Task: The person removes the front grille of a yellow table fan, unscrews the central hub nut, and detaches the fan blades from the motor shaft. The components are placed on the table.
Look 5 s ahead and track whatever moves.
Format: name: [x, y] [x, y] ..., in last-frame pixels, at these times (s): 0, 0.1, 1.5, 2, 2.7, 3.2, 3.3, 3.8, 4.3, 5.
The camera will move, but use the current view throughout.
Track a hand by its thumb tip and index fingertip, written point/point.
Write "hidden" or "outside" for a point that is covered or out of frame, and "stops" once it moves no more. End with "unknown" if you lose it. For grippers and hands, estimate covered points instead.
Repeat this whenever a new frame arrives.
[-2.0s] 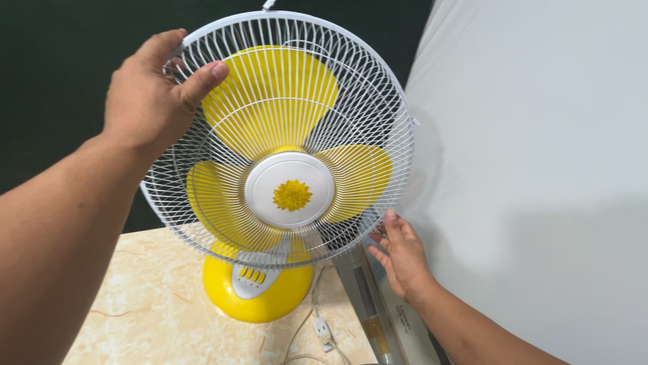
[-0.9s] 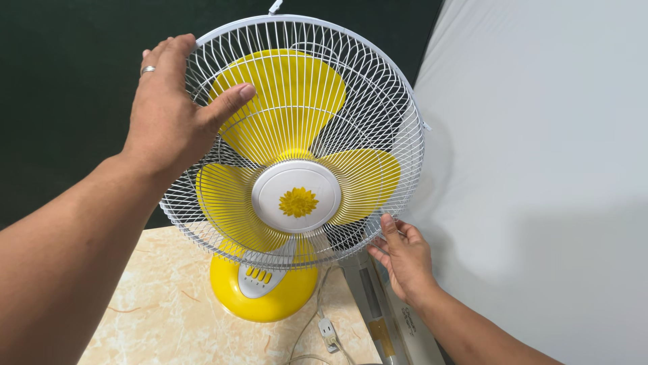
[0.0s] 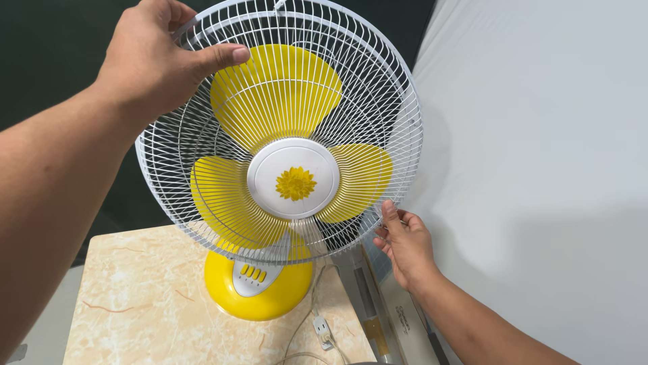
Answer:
white wire front grille: [288, 152] [286, 154] [258, 196] [215, 222] [161, 246] [140, 266] [138, 272] [131, 301] [129, 307] [134, 296]
left hand: [241, 57]/[191, 28] [240, 59]/[185, 24] [188, 117]/[124, 85] [124, 151]/[49, 124] [32, 189]/outside outside outside outside outside outside
right hand: [387, 203]/[387, 213] [388, 205]/[386, 215] [372, 233]/[373, 237] [344, 246]/[347, 247] [302, 251]/[314, 247] [284, 257]/[297, 250] [282, 260]/[295, 251] [274, 275]/[287, 263] [270, 285]/[284, 269] [271, 284]/[287, 267]

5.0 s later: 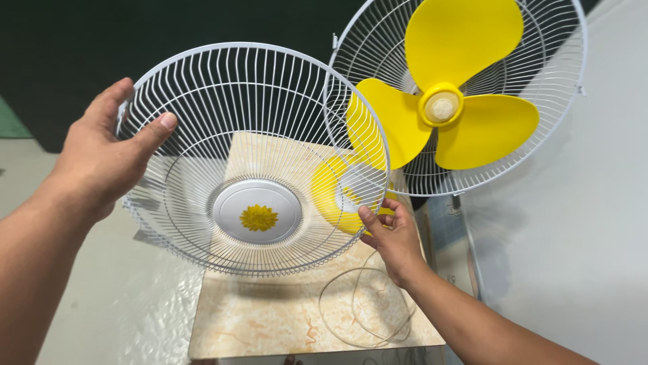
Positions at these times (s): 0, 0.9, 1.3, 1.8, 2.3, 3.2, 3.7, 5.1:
white wire front grille: [256, 181] [255, 178] [255, 177] [255, 175] [253, 166] [232, 166] [224, 177] [231, 166]
left hand: [171, 122]/[124, 84] [193, 114]/[166, 85] [194, 111]/[166, 85] [194, 105]/[171, 80] [164, 63]/[166, 79] [141, 65]/[173, 88] [146, 116]/[157, 133] [173, 206]/[165, 199]
right hand: [363, 210]/[375, 201] [363, 226]/[380, 221] [362, 226]/[380, 223] [361, 228]/[382, 224] [355, 227]/[381, 222] [337, 234]/[366, 221] [338, 239]/[368, 220] [312, 298]/[314, 279]

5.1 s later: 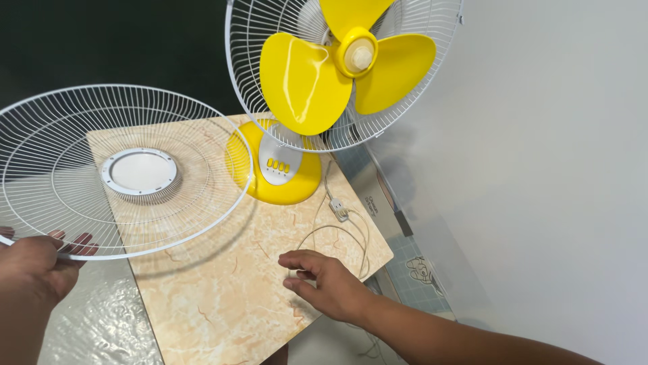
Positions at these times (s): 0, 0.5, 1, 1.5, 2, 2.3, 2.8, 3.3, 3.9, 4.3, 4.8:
white wire front grille: [127, 171] [133, 176] [145, 183] [147, 177] stops
left hand: [52, 244]/[33, 239] [66, 258]/[32, 243] [102, 258]/[103, 260] [96, 256]/[87, 272] [104, 297]/[55, 298] [146, 276]/[97, 272] [109, 264]/[76, 261] [65, 301]/[50, 303] [81, 309]/[72, 311] [82, 326]/[79, 327] [91, 297]/[91, 301]
right hand: [288, 284]/[281, 264] [275, 295]/[266, 277] [272, 303]/[261, 286] [247, 295]/[234, 272] [249, 271]/[245, 236] [243, 259]/[243, 214] [245, 257]/[246, 215] [255, 263]/[255, 230] [267, 258]/[266, 228] [272, 247]/[274, 219] [282, 234]/[283, 208]

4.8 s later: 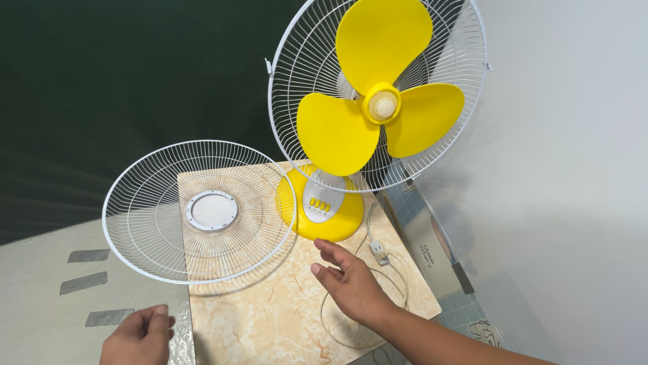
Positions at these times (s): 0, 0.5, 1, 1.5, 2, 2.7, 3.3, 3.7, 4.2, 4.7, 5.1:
left hand: [162, 311]/[162, 315] [182, 298]/[179, 304] [211, 281]/[210, 287] [219, 271]/[219, 277] [232, 242]/[235, 246] [229, 235]/[234, 241] [256, 190]/[257, 196] [285, 123]/[287, 129] [324, 76]/[314, 70] [343, 74]/[339, 78] [342, 74]/[341, 80]
right hand: [314, 266]/[318, 243] [330, 258]/[331, 236] [346, 251]/[344, 230] [347, 242]/[346, 221] [346, 232]/[347, 210] [342, 204]/[340, 191] [361, 160]/[361, 170] [371, 129]/[371, 146] [372, 121]/[370, 149] [377, 113]/[372, 145] [377, 113]/[371, 142]

